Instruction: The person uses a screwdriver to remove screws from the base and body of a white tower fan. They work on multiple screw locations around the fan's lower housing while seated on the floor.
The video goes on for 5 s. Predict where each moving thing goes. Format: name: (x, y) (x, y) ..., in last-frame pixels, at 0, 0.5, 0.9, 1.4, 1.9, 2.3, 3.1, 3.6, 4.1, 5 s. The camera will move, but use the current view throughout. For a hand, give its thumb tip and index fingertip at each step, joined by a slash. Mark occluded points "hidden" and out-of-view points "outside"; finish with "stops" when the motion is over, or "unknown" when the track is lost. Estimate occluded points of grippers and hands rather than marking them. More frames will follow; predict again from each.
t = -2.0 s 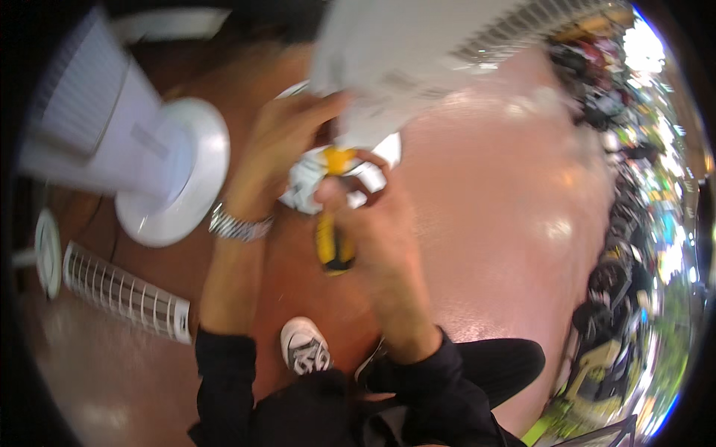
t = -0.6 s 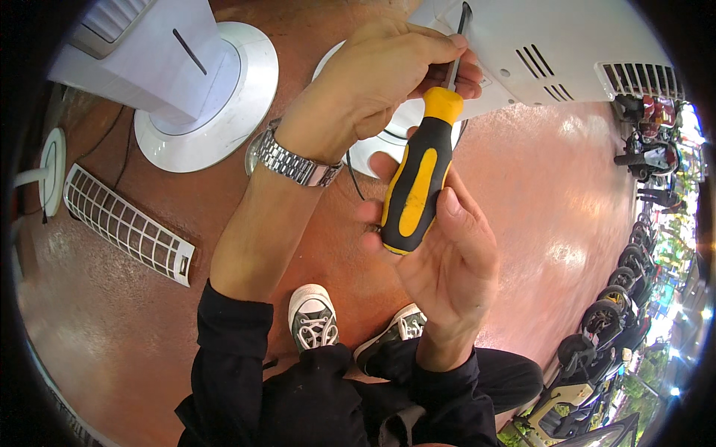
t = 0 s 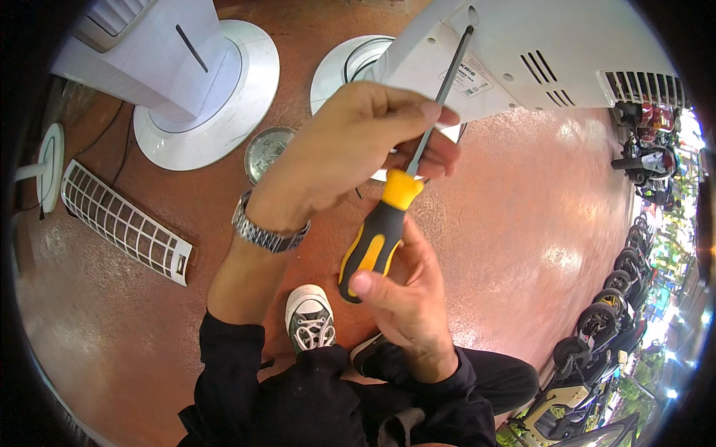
yellow and black screwdriver: (399, 192) (402, 182) (433, 133) (473, 137) (475, 149) (496, 156) (493, 165) (491, 161) (500, 160) (483, 156)
left hand: (434, 105)/(448, 126) (433, 99)/(443, 116) (447, 16)/(448, 38) outside outside outside outside outside outside outside
right hand: (351, 277)/(365, 204) (360, 259)/(370, 198) (432, 186)/(406, 141) (496, 180)/(462, 128) (501, 194)/(475, 149) (497, 197)/(510, 159) (488, 209)/(503, 169) (479, 209)/(504, 164) (484, 204)/(511, 163) (460, 203)/(507, 183)

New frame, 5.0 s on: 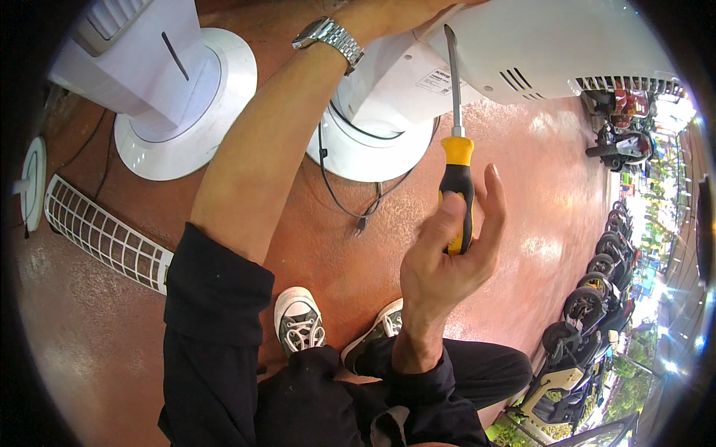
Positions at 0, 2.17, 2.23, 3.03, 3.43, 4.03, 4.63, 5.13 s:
yellow and black screwdriver: (458, 150) (471, 202) (470, 209) (471, 212) (461, 214) (464, 216) (487, 265) (478, 238)
left hand: outside (442, 34)/outside (429, 29)/(421, 9) (405, 40)/(406, 32) (261, 193)/(235, 157) (243, 178)/(221, 149) (430, 53)/outside (453, 54)/outside
right hand: (438, 194)/(481, 173) (447, 250)/(460, 246) (447, 255)/(460, 252) (452, 258)/(464, 258) (452, 259)/(466, 254) (456, 260)/(471, 253) (462, 304)/(476, 311) (462, 280)/(472, 290)

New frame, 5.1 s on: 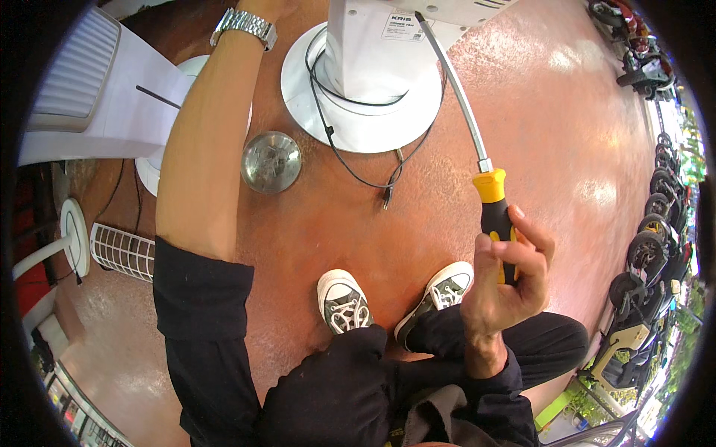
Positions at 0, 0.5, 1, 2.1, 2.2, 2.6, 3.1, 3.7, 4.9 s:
yellow and black screwdriver: (489, 183) (487, 173) (467, 171) (477, 167) (482, 165) (482, 163) (471, 165) (452, 166) (404, 151)
left hand: outside outside outside (388, 2)/outside (389, 1)/outside (412, 25)/(390, 8) (460, 60)/(486, 96) unknown
right hand: (481, 237)/(491, 246) (478, 228)/(487, 235) (482, 231)/(476, 174) (473, 218)/(484, 171) (472, 218)/(475, 180) (465, 210)/(467, 204) (508, 233)/(449, 214) (483, 231)/(433, 216) (403, 182)/(398, 194)

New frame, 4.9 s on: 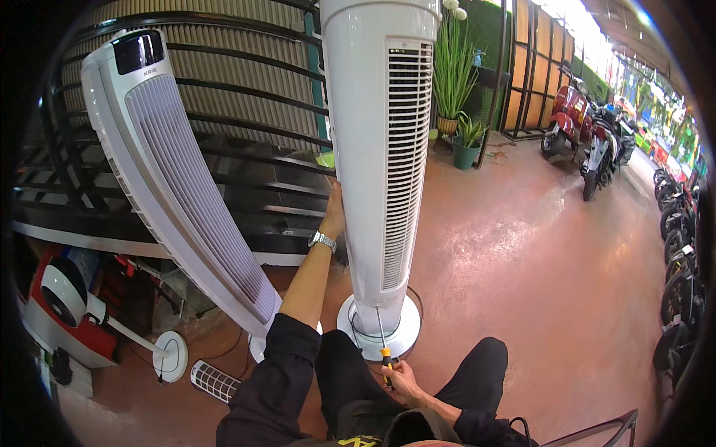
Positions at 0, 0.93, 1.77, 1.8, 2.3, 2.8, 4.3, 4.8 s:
left hand: (335, 180)/(357, 178) (329, 183)/(350, 177) (325, 174)/(347, 165) (326, 173)/(348, 164) (326, 172)/(351, 166) (326, 173)/(349, 165) (376, 306)/(378, 309) (382, 310)/(384, 309)
right hand: (385, 363)/(385, 369) (382, 359)/(376, 366) (377, 360)/(377, 360) (377, 361)/(379, 360) (378, 353)/(380, 352) (380, 345)/(374, 356) (379, 357)/(379, 354) (385, 360)/(377, 361)

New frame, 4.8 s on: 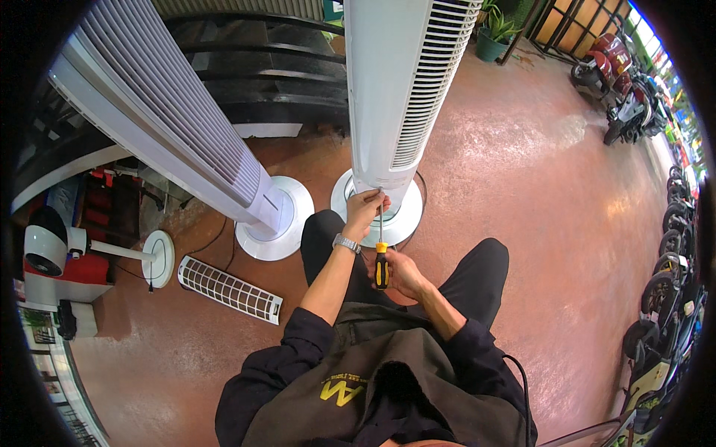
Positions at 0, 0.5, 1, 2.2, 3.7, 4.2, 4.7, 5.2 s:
right hand: (382, 254)/(373, 253) (377, 262)/(374, 263) (376, 267)/(376, 261) (378, 263)/(374, 257) (382, 260)/(375, 253) stops

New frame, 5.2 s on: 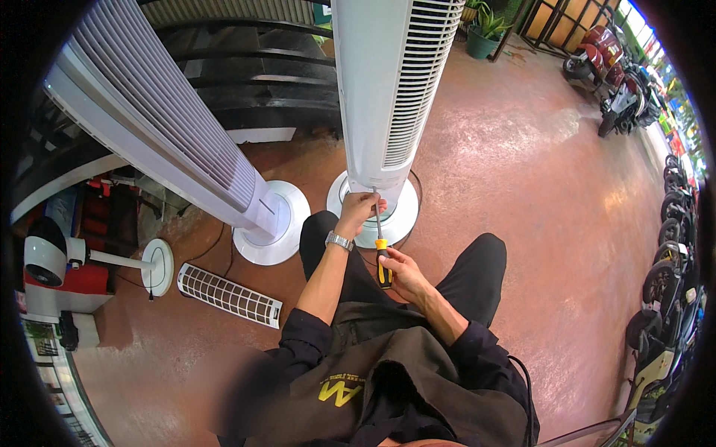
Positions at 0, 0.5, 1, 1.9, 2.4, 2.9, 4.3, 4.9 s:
yellow and black screwdriver: (381, 244) (378, 243) (376, 245) (380, 245) (375, 245) (375, 251) (467, 261) (516, 244)
left hand: (377, 194)/(381, 198) (377, 195)/(380, 198) (376, 195)/(380, 200) (383, 218)/(383, 221) (378, 216)/(378, 217) (378, 221)/(379, 222) (365, 208)/(365, 206) (411, 246)/(408, 247)
right hand: (380, 260)/(378, 249) (377, 259)/(376, 248) (379, 258)/(374, 250) (380, 256)/(373, 251) (373, 258)/(371, 252) (374, 264)/(371, 259) (473, 272)/(462, 266) (514, 252)/(508, 242)

